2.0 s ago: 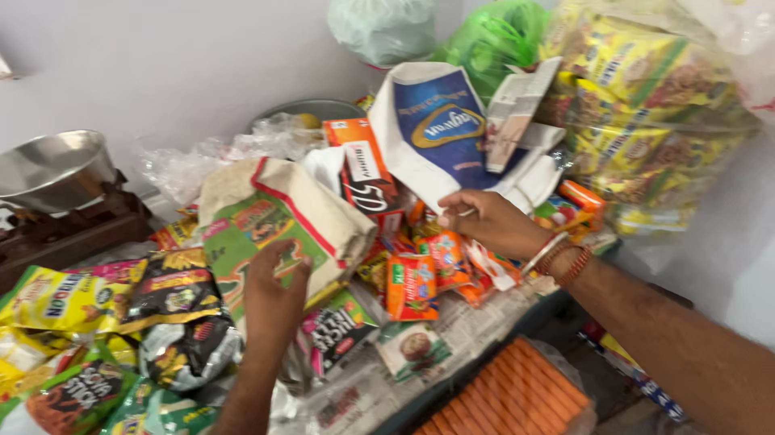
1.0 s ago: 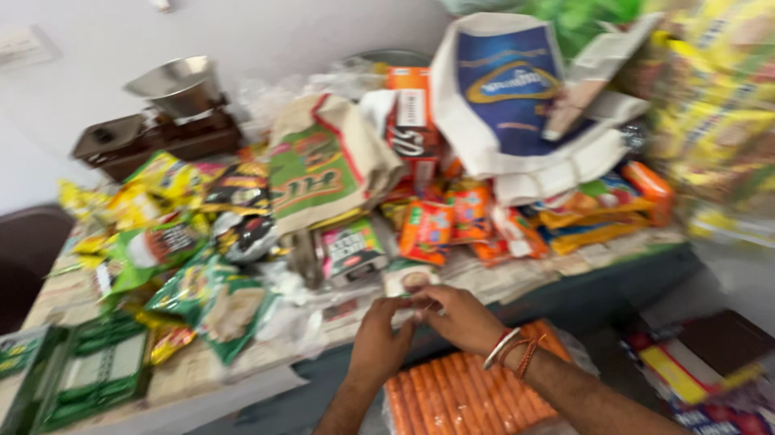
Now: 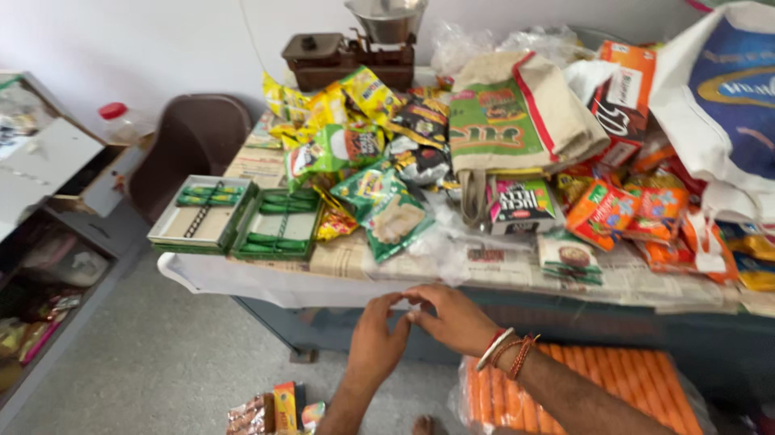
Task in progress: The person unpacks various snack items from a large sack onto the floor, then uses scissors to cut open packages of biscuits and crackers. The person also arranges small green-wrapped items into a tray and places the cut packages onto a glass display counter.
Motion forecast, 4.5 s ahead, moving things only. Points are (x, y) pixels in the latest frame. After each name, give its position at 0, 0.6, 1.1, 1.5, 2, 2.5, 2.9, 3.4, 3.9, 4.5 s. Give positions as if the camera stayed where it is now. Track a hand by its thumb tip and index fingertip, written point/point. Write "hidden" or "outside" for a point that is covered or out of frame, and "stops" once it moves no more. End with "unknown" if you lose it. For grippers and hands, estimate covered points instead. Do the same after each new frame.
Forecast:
brass-handled scissors: hidden (374, 268) (388, 265) (394, 268) (378, 265) (380, 253) (370, 273) (362, 269) (308, 391) outside
dark green snack packet: (385, 210) (385, 210) (385, 210) (385, 210) (385, 210) (381, 211) (394, 215) (399, 221) stops
left hand: (407, 319)/(397, 295) (363, 276)/(369, 256) (379, 272)/(378, 261) (378, 277)/(379, 271) (375, 270)/(372, 264) (382, 247)/(386, 254) (367, 289)/(372, 297) (351, 326)/(358, 316) outside/(304, 427) outside
right hand: (410, 317)/(406, 297) (384, 282)/(374, 270) (395, 273)/(392, 261) (403, 278)/(406, 275) (379, 284)/(385, 275) (386, 236)/(389, 227) (395, 262)/(393, 248) (360, 303)/(362, 287) outside/(300, 394) outside

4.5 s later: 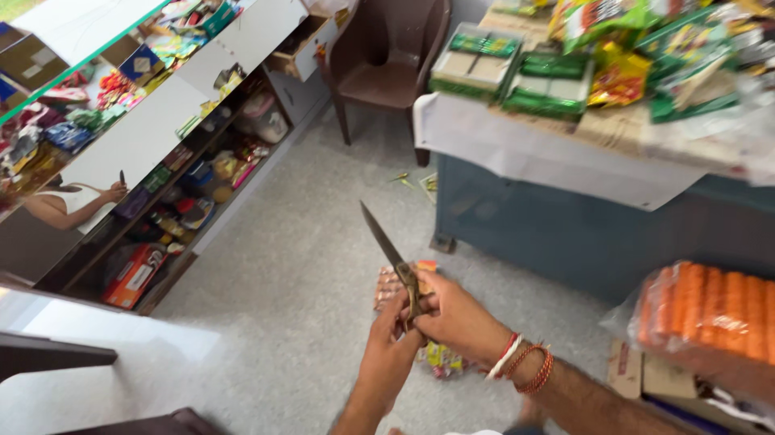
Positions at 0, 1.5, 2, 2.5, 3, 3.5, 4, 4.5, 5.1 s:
brass-handled scissors: (401, 269) (327, 176) (359, 167) (407, 195) (429, 211) (424, 222) stops
yellow-edged cardboard tray of green cones: (431, 186) (431, 186) (431, 186) (431, 186) (431, 186) (438, 201) (440, 211) stops
green foil cone: hidden (455, 186) (455, 186) (455, 186) (455, 186) (455, 186) (455, 186) (455, 186) (451, 201)
green foil cone: hidden hidden hidden hidden (464, 200) (464, 200) (479, 218) hidden hidden
left hand: (426, 328)/(424, 286) (317, 174)/(327, 176) (355, 171)/(363, 171) (405, 202)/(408, 202) (426, 213)/(426, 211) (421, 223)/(424, 222) (424, 222)/(428, 221) (428, 223)/(431, 222) (422, 225)/(426, 223)
right hand: (411, 319)/(397, 276) (312, 198)/(321, 188) (342, 179)/(359, 171) (397, 203)/(405, 197) (433, 224)/(442, 220) (448, 230)/(450, 229) (475, 243)/(481, 240) (470, 204)/(480, 207) (457, 219)/(460, 215)

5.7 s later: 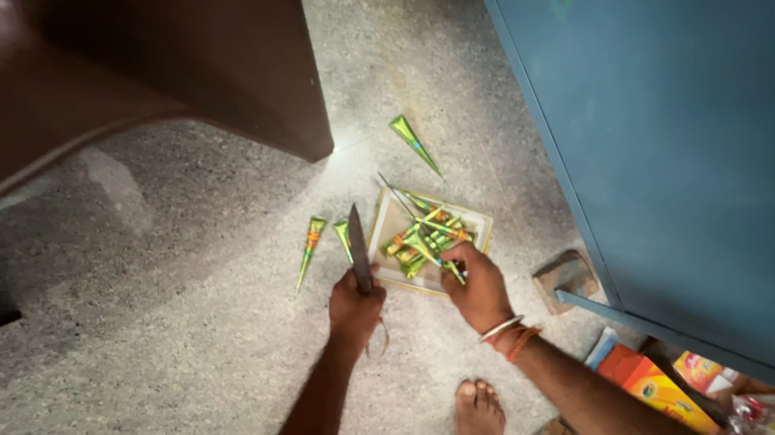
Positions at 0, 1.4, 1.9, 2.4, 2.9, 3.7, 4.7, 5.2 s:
brass-handled scissors: (361, 268) (338, 221) (371, 269) (371, 258) (401, 232) (420, 231) (427, 239) (428, 253)
yellow-edged cardboard tray of green cones: (430, 243) (430, 243) (430, 243) (430, 243) (477, 264) (457, 271) (468, 292) (466, 299)
green cone with orange label: (311, 247) hidden (413, 276) (473, 270) (471, 328) stops
green foil cone: (345, 239) (332, 228) (401, 280) (483, 346) stops
green foil cone: (413, 141) (405, 236) (388, 243) (388, 243) hidden hidden hidden hidden
left hand: (377, 289)/(377, 270) (355, 241)/(334, 236) (406, 277)/(395, 283) (401, 262)/(387, 272) (410, 255)/(400, 254) (416, 262)/(401, 231) (418, 268)/(414, 247) (418, 280)/(414, 250)
right hand: (443, 274)/(445, 259) (467, 259)/(459, 251) (448, 270)/(440, 250) (475, 286)/(481, 266) (511, 279)/(536, 251) (514, 284)/(518, 247) (507, 269)/(502, 249) (503, 277)/(498, 261)

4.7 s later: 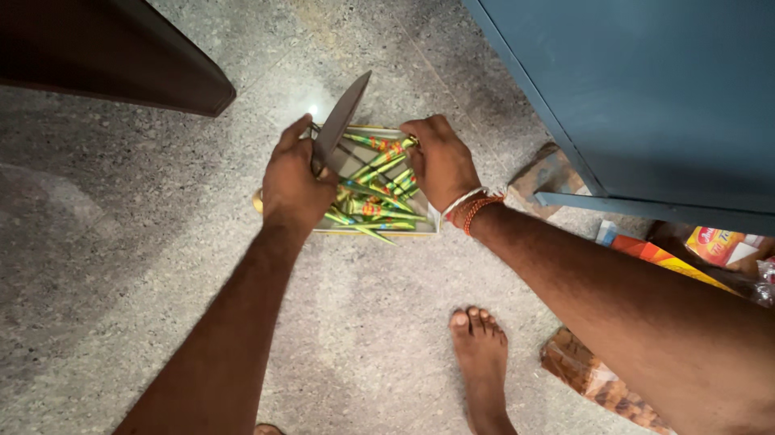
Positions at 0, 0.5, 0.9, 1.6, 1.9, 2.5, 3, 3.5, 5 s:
brass-handled scissors: (329, 139) (336, 156) (310, 167) (277, 240) (304, 253) (258, 276) (143, 277) hidden hidden
yellow-edged cardboard tray of green cones: (375, 181) (377, 190) (374, 180) (355, 207) (376, 217) (292, 191) (256, 189) hidden hidden
green cone with orange label: (378, 210) (378, 210) (378, 210) (372, 220) (354, 215) (322, 205) (142, 251) hidden hidden
left hand: (327, 173)/(317, 150) (332, 187)/(321, 156) (319, 196)/(310, 176) (306, 246)/(289, 229) (333, 258)/(317, 250) (250, 233)/(240, 232) (205, 270)/(180, 284) unknown
right hand: (419, 153)/(408, 131) (418, 163)/(408, 146) (437, 184)/(443, 159) (418, 184)/(410, 165) (427, 188)/(416, 174) (357, 161)/(345, 152) (339, 141)/(326, 125) unknown

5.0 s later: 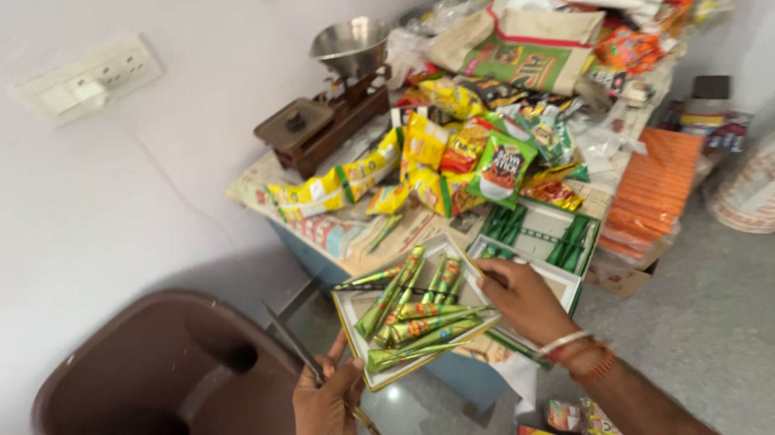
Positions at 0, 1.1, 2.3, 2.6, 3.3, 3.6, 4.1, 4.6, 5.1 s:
brass-handled scissors: (312, 365) hidden (359, 291) (415, 364) outside outside (662, 430) (582, 404) (531, 384)
yellow-edged cardboard tray of green cones: (415, 309) (344, 291) (400, 251) (371, 311) (371, 311) (371, 311) (371, 311) hidden hidden
left hand: (354, 365)/(330, 375) (326, 339)/(319, 336) (385, 298)/(377, 285) (436, 381)/(444, 363) outside outside (681, 434)/(677, 433) (578, 414)/(578, 419) (494, 395)/(484, 392)
right hand: (479, 284)/(470, 272) (396, 232)/(385, 223) (426, 263)/(427, 243) (435, 423)/(430, 391) outside outside outside (594, 427)/(600, 425) (534, 402)/(537, 398)

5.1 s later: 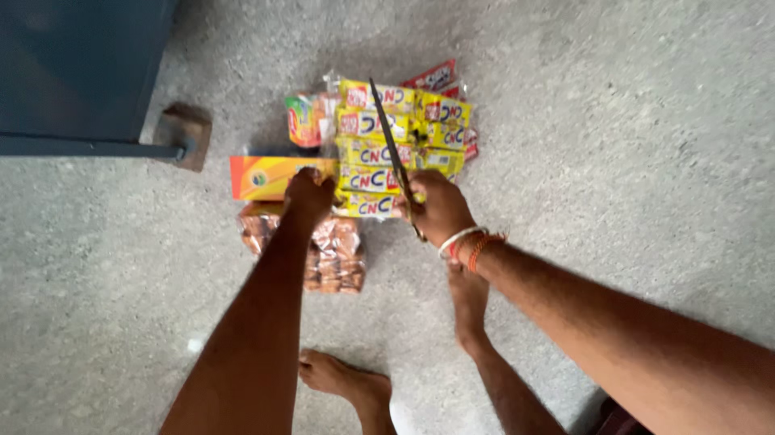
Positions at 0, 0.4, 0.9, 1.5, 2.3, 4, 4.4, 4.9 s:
brass-handled scissors: (397, 163) (387, 137) (398, 186) (388, 183) (404, 179) hidden hidden hidden
yellow CNC biscuit multipack: (397, 147) (407, 142) (389, 181) (421, 206) (419, 212) hidden hidden hidden
red Snacks cracker multipack: (432, 85) (432, 85) (432, 85) (432, 85) (361, 167) hidden hidden hidden
left hand: (332, 178)/(316, 172) (368, 178)/(367, 174) (383, 219)/(354, 207) (386, 212)/(335, 198) (384, 216)/(353, 200) unknown
right hand: (395, 210)/(406, 198) (384, 188)/(396, 174) (388, 232)/(396, 222) (390, 218)/(394, 191) (392, 220)/(391, 208) unknown

